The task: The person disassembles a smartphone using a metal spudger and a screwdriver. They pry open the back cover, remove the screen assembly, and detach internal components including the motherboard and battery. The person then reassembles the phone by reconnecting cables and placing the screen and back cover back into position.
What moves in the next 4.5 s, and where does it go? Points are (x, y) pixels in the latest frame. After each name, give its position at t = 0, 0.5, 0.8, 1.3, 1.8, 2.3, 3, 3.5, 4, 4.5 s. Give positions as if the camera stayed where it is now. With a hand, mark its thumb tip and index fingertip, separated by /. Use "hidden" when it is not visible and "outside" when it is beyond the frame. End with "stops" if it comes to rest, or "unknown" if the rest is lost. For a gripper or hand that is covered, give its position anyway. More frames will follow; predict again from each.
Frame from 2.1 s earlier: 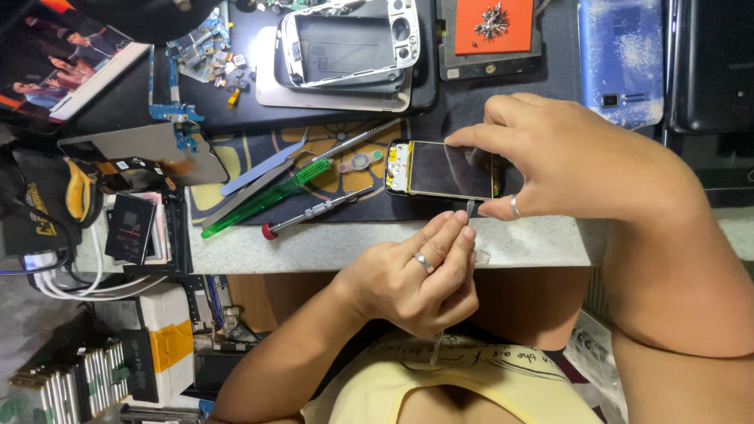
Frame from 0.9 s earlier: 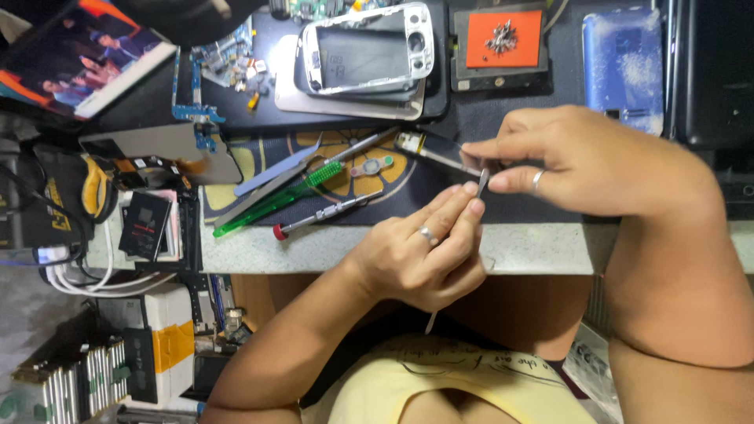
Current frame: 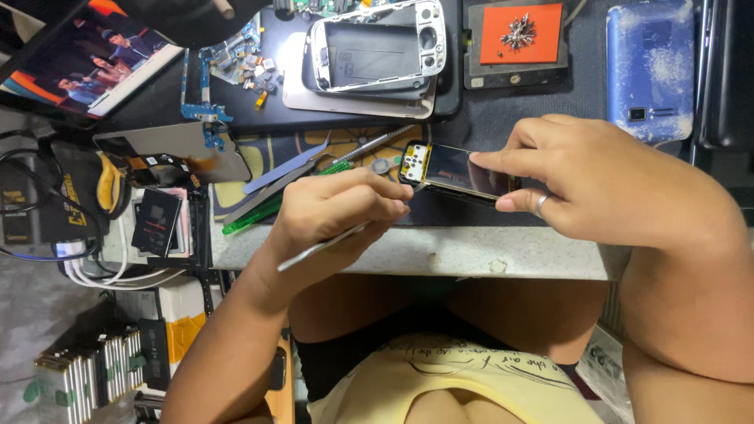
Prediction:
metal spudger: (350, 232) (402, 268) (383, 258) (416, 277) (416, 288) (378, 277) (387, 264) (356, 252) (357, 226) (393, 285)
phone circuit board with screen: (462, 172) (458, 172) (459, 173) (459, 176) (456, 173) (447, 175) (432, 175) (431, 180) (425, 184) (438, 181)
black phone back housing: (459, 192) (456, 196) (457, 198) (455, 205) (442, 202) (437, 203) (427, 183) (429, 193) (427, 201) (440, 204)
left hand: (396, 213)/(390, 212) (420, 231)/(406, 242) (417, 231)/(412, 229) (433, 269)/(417, 253) (432, 270)/(421, 262) (413, 232)/(404, 231) (411, 219)/(407, 220) (409, 220)/(394, 217) (418, 216)/(402, 206) (428, 226)/(419, 232)
right hand: (497, 210)/(472, 158) (496, 212)/(470, 159) (499, 215)/(473, 161) (495, 224)/(450, 144) (458, 222)/(435, 137) (447, 222)/(433, 143) (449, 196)/(433, 168) (447, 202)/(433, 171) (448, 208)/(430, 176) (467, 196)/(442, 175)

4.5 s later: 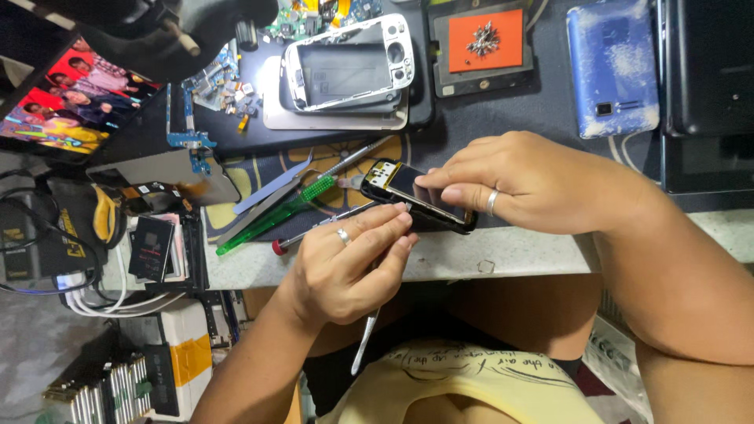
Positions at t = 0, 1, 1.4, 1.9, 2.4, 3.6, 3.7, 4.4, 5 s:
metal spudger: (379, 294) (334, 270) (303, 231) (324, 255) (358, 309) (364, 324) (368, 326) (275, 276) (325, 263)
phone circuit board with screen: (418, 190) (414, 189) (407, 192) (414, 203) (413, 219) (412, 219) (412, 219) (417, 207) (414, 209)
black phone back housing: (422, 212) (410, 200) (405, 204) (414, 222) (413, 241) (408, 238) (407, 238) (406, 229) (406, 230)
left hand: (410, 235)/(400, 241) (377, 226)/(376, 226) (349, 205)/(340, 202) (368, 221)/(355, 216) (369, 265)/(367, 256) (375, 276)/(372, 268) (373, 279)/(373, 266) (340, 244)/(316, 236) (372, 229)/(351, 231)
right hand: (447, 203)/(423, 184) (427, 217)/(408, 175) (427, 217)/(405, 179) (436, 227)/(405, 196) (443, 245)/(397, 209) (412, 246)/(374, 193) (411, 244)/(375, 195) (412, 225)/(388, 178) (407, 229)/(384, 181)

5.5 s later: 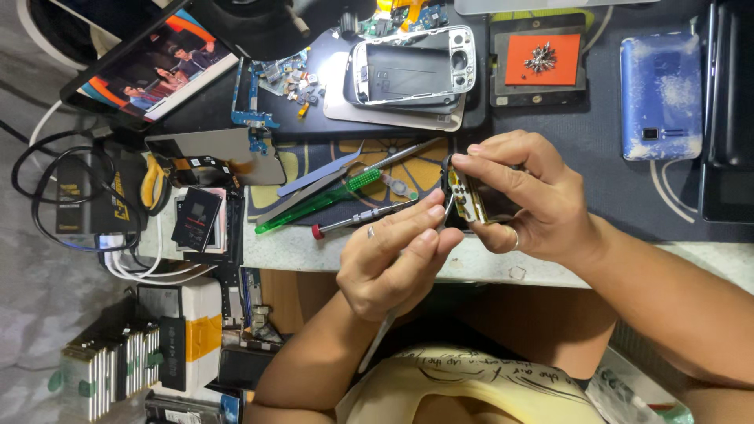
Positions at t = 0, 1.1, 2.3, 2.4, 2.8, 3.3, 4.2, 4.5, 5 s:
metal spudger: (408, 283) (381, 257) (447, 249) (423, 247) (445, 235) (371, 187) (384, 217) (391, 206) (450, 278)
phone circuit board with screen: (483, 200) (529, 135) (467, 181) (467, 181) (467, 180) (475, 182) (479, 181) (498, 172) (553, 134)
black phone back housing: (457, 200) (518, 147) (465, 191) (465, 190) (465, 189) (440, 179) (462, 176) (478, 166) (542, 118)
left hand: (459, 233)/(433, 232) (450, 220)/(422, 206) (448, 196)/(441, 182) (446, 188)/(436, 178) (447, 179)/(444, 172) (418, 170)/(404, 169) (452, 183)/(434, 175) (460, 178)/(444, 171) (487, 226)/(477, 221)
right hand: (462, 219)/(466, 160) (528, 136)/(523, 88) (457, 193)/(451, 143) (455, 200)/(452, 146) (462, 189)/(449, 145) (448, 208)/(478, 152) (474, 205)/(477, 132) (481, 192)/(498, 123) (567, 113)/(597, 77)

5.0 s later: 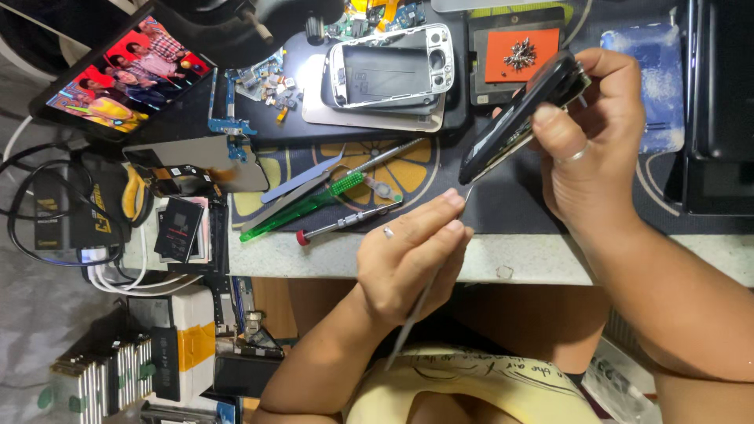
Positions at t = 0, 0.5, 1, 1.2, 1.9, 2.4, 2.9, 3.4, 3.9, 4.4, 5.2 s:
metal spudger: (430, 278) (457, 274) (448, 262) (424, 263) (392, 249) (423, 268) (435, 270) (399, 232) (391, 226) (429, 250) (426, 250)
phone circuit board with screen: (528, 133) (527, 133) (514, 138) (515, 138) (512, 144) (522, 136) (516, 145) (502, 148) (496, 146) (500, 148) (494, 149)
black phone back housing: (516, 118) (516, 121) (509, 121) (509, 121) (506, 127) (517, 117) (511, 123) (499, 126) (486, 130) (492, 130) (486, 132)
left hand: (465, 225)/(454, 221) (481, 212)/(473, 210) (459, 198)/(456, 192) (452, 200)/(444, 197) (443, 204)/(428, 204) (455, 211)/(445, 214) (463, 202)/(459, 202) (451, 187)/(436, 186) (446, 192)/(427, 190) (459, 201)/(449, 195) (453, 206)/(448, 201)
right hand: (539, 112)/(567, 76) (538, 122)/(576, 82) (524, 127)/(576, 92) (528, 120)/(566, 90) (532, 112)/(536, 89) (541, 108)/(562, 82) (521, 129)/(570, 87) (505, 139)/(557, 87) (496, 148)/(537, 87) (498, 154)/(544, 90) (484, 151)/(533, 90)

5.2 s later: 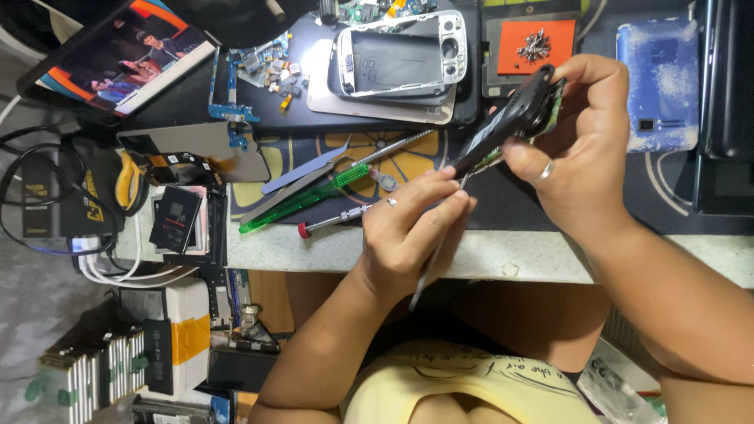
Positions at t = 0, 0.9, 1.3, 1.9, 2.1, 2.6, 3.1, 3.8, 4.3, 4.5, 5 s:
metal spudger: (437, 245) (441, 243) (438, 240) (414, 222) (409, 217) (403, 214) (411, 226) (415, 230) (385, 210) (432, 187) (391, 181)
phone circuit board with screen: (511, 139) (512, 142) (508, 142) (505, 132) (508, 136) (508, 140) (510, 138) (518, 148) (533, 144) (526, 151) (533, 144)
black phone back housing: (504, 121) (503, 125) (499, 124) (491, 117) (492, 116) (488, 119) (487, 117) (492, 120) (495, 122) (478, 135) (430, 142)
left hand: (467, 199)/(462, 194) (457, 206)/(461, 198) (453, 201)/(459, 193) (454, 183)/(443, 179) (451, 182)/(441, 176) (447, 182)/(437, 177) (455, 187)/(442, 180) (455, 197)/(445, 192) (429, 183)/(430, 153) (469, 168)/(457, 122) (437, 160)/(431, 155)
right hand: (501, 141)/(557, 77) (508, 136)/(548, 85) (505, 141)/(546, 89) (503, 145)/(544, 88) (504, 148)/(543, 90) (512, 151)/(539, 89) (513, 151)/(530, 81) (520, 167)/(529, 78) (538, 172)/(539, 82) (520, 186)/(513, 105) (547, 175)/(523, 104)

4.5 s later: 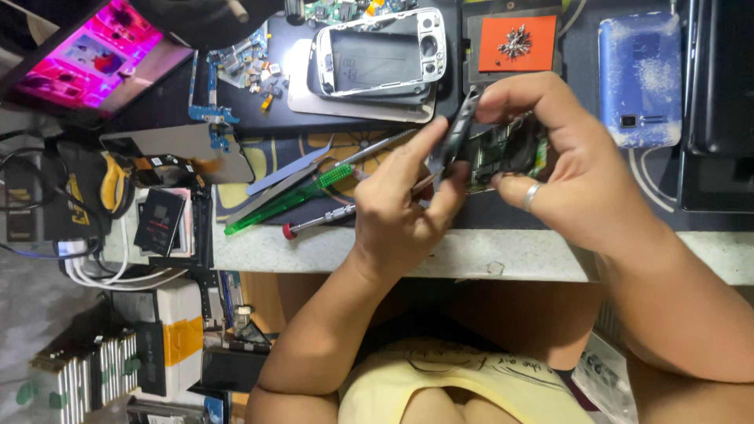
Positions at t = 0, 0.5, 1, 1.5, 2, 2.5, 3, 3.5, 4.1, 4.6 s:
metal spudger: (412, 191) (372, 186) (337, 182) (327, 192) (299, 213) (304, 215) (305, 217) (350, 202) (347, 172) (349, 192)
phone circuit board with screen: (502, 153) (508, 146) (542, 124) (519, 163) (499, 167) (491, 171) (465, 194) stops
black phone back housing: (455, 139) (411, 147) (387, 144) (383, 150) (350, 154) (339, 155) (339, 153) (408, 161) (439, 148) (455, 152)
left hand: (448, 172)/(433, 127) (418, 164)/(412, 159) (383, 166)/(388, 155) (376, 174)/(385, 163) (352, 180)/(359, 168) (346, 180)/(349, 165) (344, 183)/(345, 168) (394, 183)/(405, 175) (386, 167)/(393, 148) (390, 178)/(381, 138)
right hand: (499, 188)/(486, 108) (523, 177)/(496, 107) (558, 140)/(551, 71) (522, 156)/(524, 124) (523, 195)/(501, 149) (502, 198)/(476, 146) (485, 176)/(490, 137) (462, 215)/(457, 112) (485, 157)/(466, 131) (504, 165)/(491, 151)

